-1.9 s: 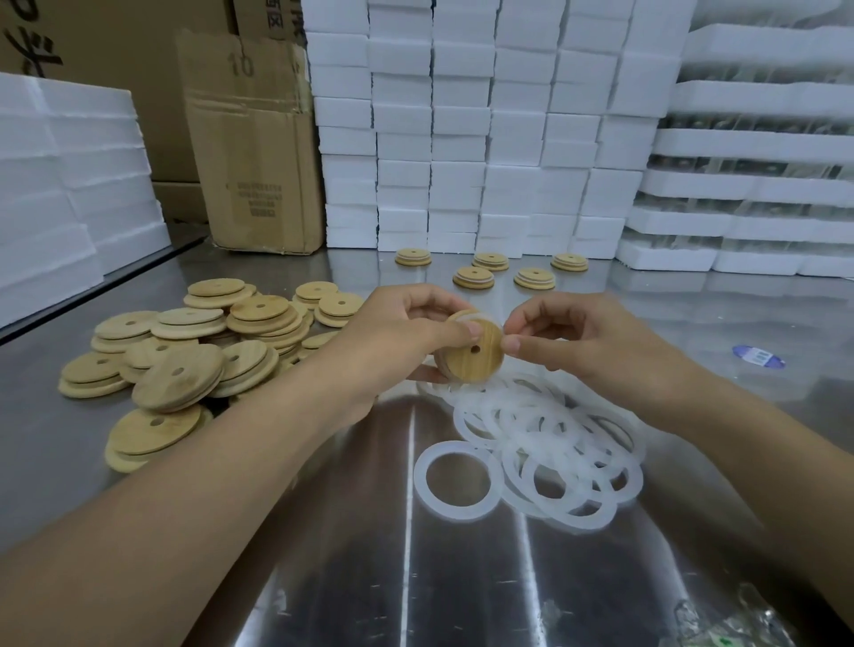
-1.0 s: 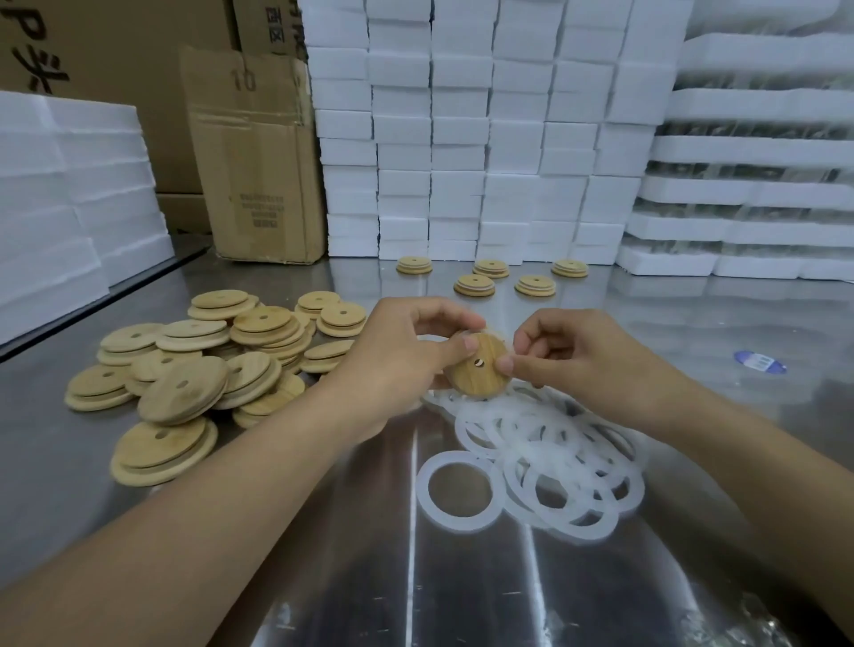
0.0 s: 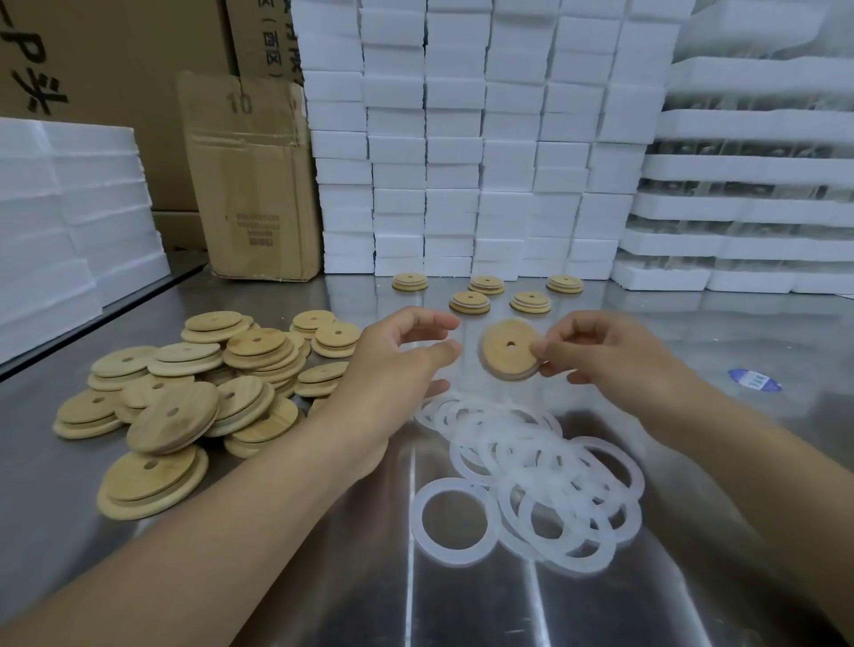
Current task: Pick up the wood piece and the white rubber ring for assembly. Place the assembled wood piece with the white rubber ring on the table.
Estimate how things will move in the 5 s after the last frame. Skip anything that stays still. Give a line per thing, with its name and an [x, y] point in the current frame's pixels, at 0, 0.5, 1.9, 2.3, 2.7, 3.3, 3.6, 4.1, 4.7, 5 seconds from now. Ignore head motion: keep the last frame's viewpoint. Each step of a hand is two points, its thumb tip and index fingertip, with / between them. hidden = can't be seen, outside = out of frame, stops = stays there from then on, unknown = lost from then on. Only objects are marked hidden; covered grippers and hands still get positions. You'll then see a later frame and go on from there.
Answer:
round wooden lid with white ring: [510, 348] [595, 361] [604, 302] stops
round wooden lid: [322, 379] [322, 379] hidden [369, 344] [427, 363] [477, 383] [488, 388] [486, 400] stops
white rubber ring: hidden hidden hidden [499, 391] [516, 367] [498, 381] [494, 388] [485, 392] stops
left hand: [456, 340]/[460, 322] [448, 348]/[460, 331] [373, 371]/[364, 352] [405, 331]/[397, 323] [450, 315]/[436, 338] [461, 368]/[484, 353] [487, 404]/[497, 354] [487, 371]/[512, 360] [466, 361]/[466, 361] [468, 360]/[465, 362]
right hand: [532, 345]/[544, 358] [615, 348]/[619, 349] [489, 404]/[483, 398] [486, 382]/[491, 384] [494, 358]/[510, 365] [496, 354]/[483, 357] [494, 363]/[503, 359] [496, 362]/[499, 365] [502, 358]/[506, 368] [497, 366]/[506, 369]

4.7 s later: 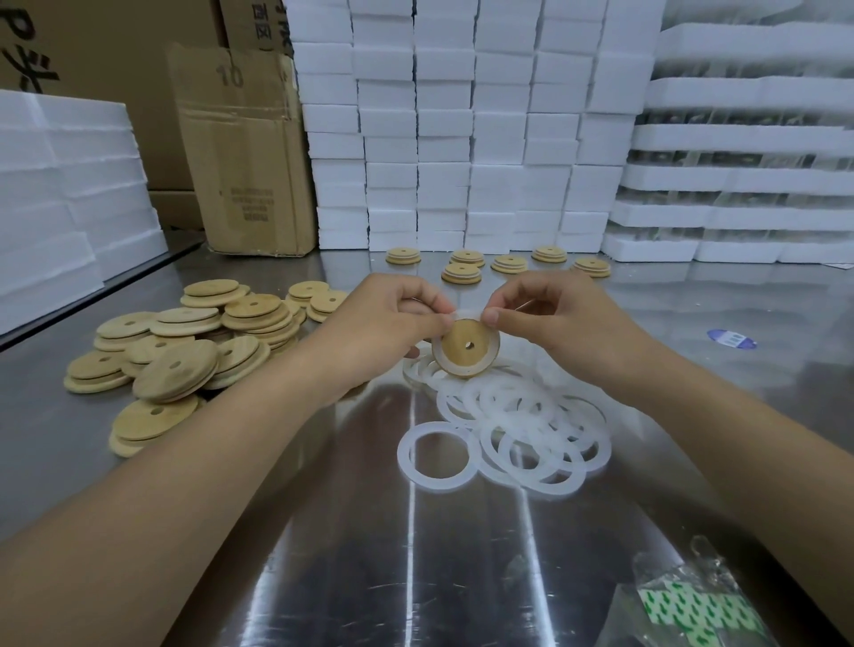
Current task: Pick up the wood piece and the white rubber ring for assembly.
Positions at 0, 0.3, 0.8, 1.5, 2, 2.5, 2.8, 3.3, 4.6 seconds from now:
round wooden lid: [466, 347] [464, 348] [468, 347] [469, 348] [468, 346] [470, 347] [473, 343] [467, 343] [465, 308]
white rubber ring: [466, 347] [464, 347] [474, 344] [469, 348] [468, 347] [470, 349] [473, 344] [468, 346] [466, 309]
left hand: [452, 317]/[452, 317] [454, 316]/[451, 319] [457, 317]/[454, 325] [447, 320]/[446, 329] [445, 329]/[441, 334] [446, 354]/[436, 352] [457, 354]/[445, 353] [448, 372]/[434, 371] [464, 334]/[444, 306]
right hand: [486, 314]/[490, 322] [480, 320]/[490, 324] [491, 312]/[493, 323] [490, 318]/[490, 330] [490, 324]/[495, 334] [499, 338]/[500, 344] [500, 335]/[503, 342] [494, 336]/[498, 348] [497, 305]/[497, 320]

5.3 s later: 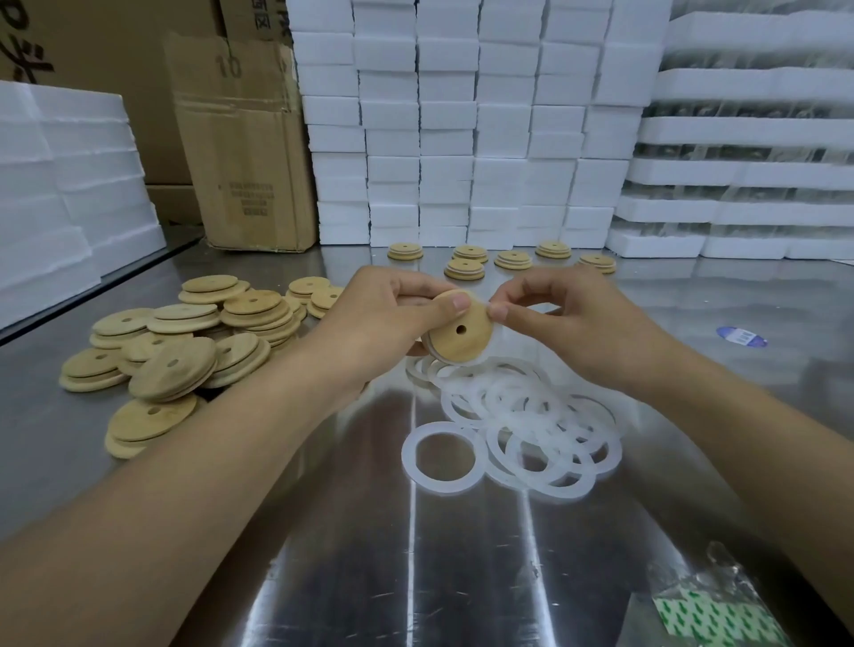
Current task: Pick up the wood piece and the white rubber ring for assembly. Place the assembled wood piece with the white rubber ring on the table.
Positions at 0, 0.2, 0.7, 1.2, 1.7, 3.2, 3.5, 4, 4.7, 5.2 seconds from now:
round wooden lid: [458, 328] [454, 311] [450, 293] [463, 305] [467, 309] [489, 268] stops
white rubber ring: [458, 330] [454, 312] [450, 295] [463, 301] [466, 308] [489, 268] stops
round wooden lid: [345, 378] [345, 378] [345, 378] [345, 378] [345, 378] hidden hidden [394, 330] [417, 296] [462, 337]
white rubber ring: hidden hidden hidden hidden hidden hidden hidden hidden [491, 364] [474, 352]
left hand: [464, 298]/[469, 297] [451, 284]/[462, 287] [438, 267]/[453, 274] [462, 325]/[461, 299] [473, 324]/[464, 308] [405, 313]/[406, 310] [395, 372]/[390, 338] [408, 295]/[418, 286] [412, 266]/[426, 288] [453, 321]/[469, 299]
right hand: [493, 307]/[493, 322] [488, 313]/[493, 327] [481, 323]/[487, 333] [499, 299]/[496, 291] [482, 319]/[475, 288] [545, 324]/[528, 314] [520, 336]/[508, 345] [469, 370]/[458, 361] [467, 351]/[475, 352] [476, 332]/[488, 332]

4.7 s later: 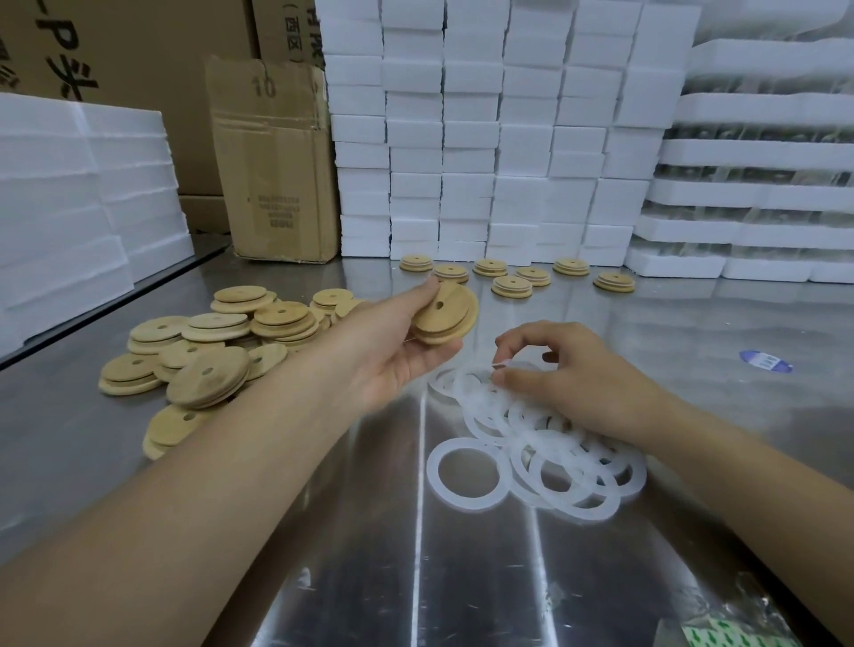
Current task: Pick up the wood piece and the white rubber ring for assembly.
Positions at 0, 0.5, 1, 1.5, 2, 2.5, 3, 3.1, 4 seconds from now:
round wooden lid: [444, 313] [488, 355] [495, 362] [493, 363] [491, 360] [477, 362] [472, 361] [472, 360] [499, 367]
white rubber ring: [514, 382] [497, 369] [500, 357] [500, 356] [498, 357] [478, 360] [474, 359] [474, 358] [499, 369]
left hand: [439, 283]/[451, 304] [479, 338]/[493, 316] [479, 353]/[521, 325] [474, 349]/[513, 320] [477, 347]/[510, 321] [473, 359]/[496, 316] [470, 346]/[482, 327] [472, 343]/[482, 326] [492, 338]/[491, 334]
right hand: [490, 368]/[498, 368] [500, 350]/[512, 350] [507, 330]/[514, 334] [518, 329]/[518, 338] [521, 341]/[524, 352] [503, 351]/[511, 361] [506, 364]/[509, 373] [505, 361]/[508, 371] [518, 335]/[523, 349]

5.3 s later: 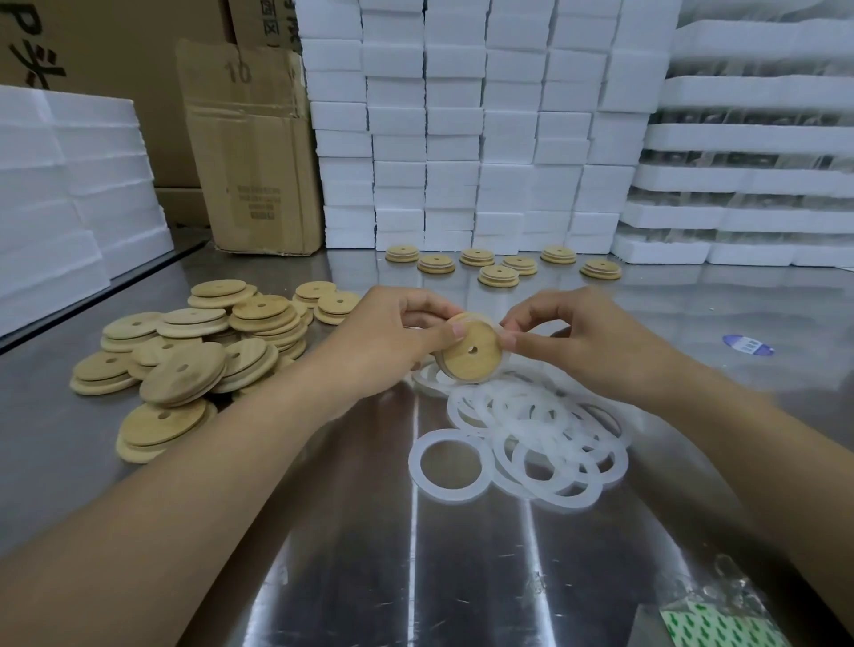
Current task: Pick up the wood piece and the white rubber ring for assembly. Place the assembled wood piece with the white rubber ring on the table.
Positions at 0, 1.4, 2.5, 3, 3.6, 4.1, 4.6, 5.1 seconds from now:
round wooden lid: [470, 348] [469, 336] [508, 281] stops
white rubber ring: [470, 350] [468, 339] [508, 283] stops
round wooden lid: [339, 307] [339, 307] [339, 307] [339, 307] [366, 317] [400, 332] [435, 297] [455, 299]
white rubber ring: hidden hidden hidden hidden [512, 376] [490, 331] [489, 334] [486, 328]
left hand: [462, 324]/[464, 321] [450, 315]/[452, 314] [431, 299]/[442, 306] [356, 332]/[357, 338] [375, 333]/[359, 325] [415, 353]/[400, 300] [474, 325]/[442, 276] [480, 316]/[467, 264]
right hand: [499, 335]/[507, 346] [478, 380]/[470, 293] [545, 347]/[576, 286] [531, 345]/[522, 338] [503, 359]/[504, 360] [504, 312]/[506, 319] [495, 305]/[497, 310] [493, 297]/[493, 298]

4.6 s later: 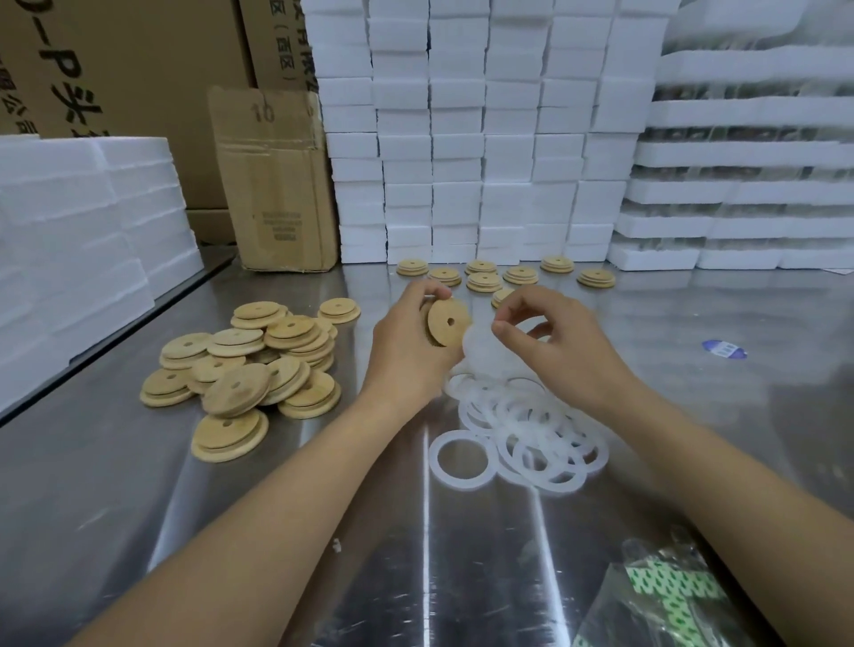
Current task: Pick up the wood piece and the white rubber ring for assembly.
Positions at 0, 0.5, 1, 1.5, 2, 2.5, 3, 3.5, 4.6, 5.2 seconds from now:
round wooden lid: [447, 323] [463, 324] [481, 345] [481, 360] [481, 361] [484, 360] [484, 359] [484, 359] [492, 354] [491, 356]
left hand: [479, 341]/[451, 300] [484, 334]/[472, 289] [480, 335]/[491, 290] [465, 343]/[486, 307] [455, 339]/[486, 314] [481, 346]/[489, 306] [478, 346]/[498, 314] [476, 342]/[488, 310] [489, 348]/[502, 310] [468, 349]/[463, 350]
right hand: [497, 324]/[498, 329] [495, 318]/[495, 319] [491, 326]/[490, 328] [494, 332]/[491, 336] [499, 337]/[499, 341] [503, 338]/[502, 342] [513, 345]/[515, 354] [508, 353]/[513, 360] [493, 363]/[487, 325] [491, 361]/[489, 350]

